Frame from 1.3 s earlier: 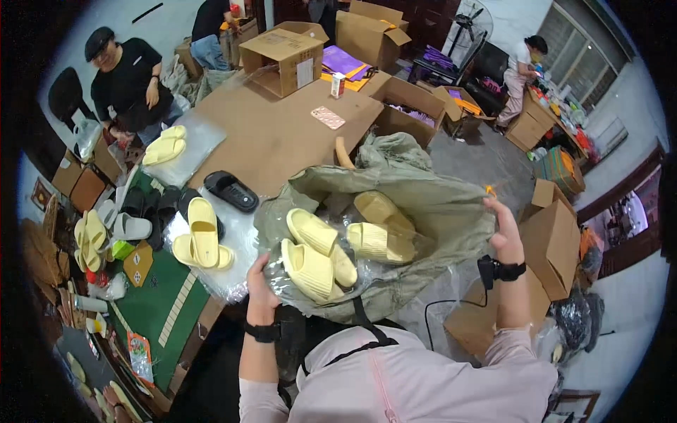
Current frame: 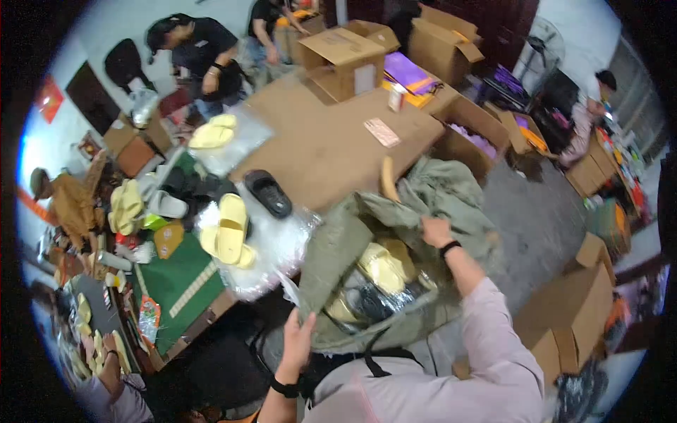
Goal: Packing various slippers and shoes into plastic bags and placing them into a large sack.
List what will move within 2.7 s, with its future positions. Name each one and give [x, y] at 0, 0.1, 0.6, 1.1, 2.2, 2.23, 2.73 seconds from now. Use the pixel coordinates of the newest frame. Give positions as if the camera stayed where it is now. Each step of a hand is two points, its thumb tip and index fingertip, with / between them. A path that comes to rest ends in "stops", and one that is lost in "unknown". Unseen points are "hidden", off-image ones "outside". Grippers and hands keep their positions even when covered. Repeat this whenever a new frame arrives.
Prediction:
left hand: [316, 314]/[314, 305] [313, 314]/[312, 305] [321, 316]/[322, 308] [308, 316]/[319, 314] [226, 303]/[234, 302] stops
right hand: [426, 229]/[428, 221] [432, 207]/[434, 209] [373, 244]/[373, 236] [377, 342]/[388, 338] [361, 330]/[384, 323] [365, 330]/[387, 323] [193, 327]/[205, 330]

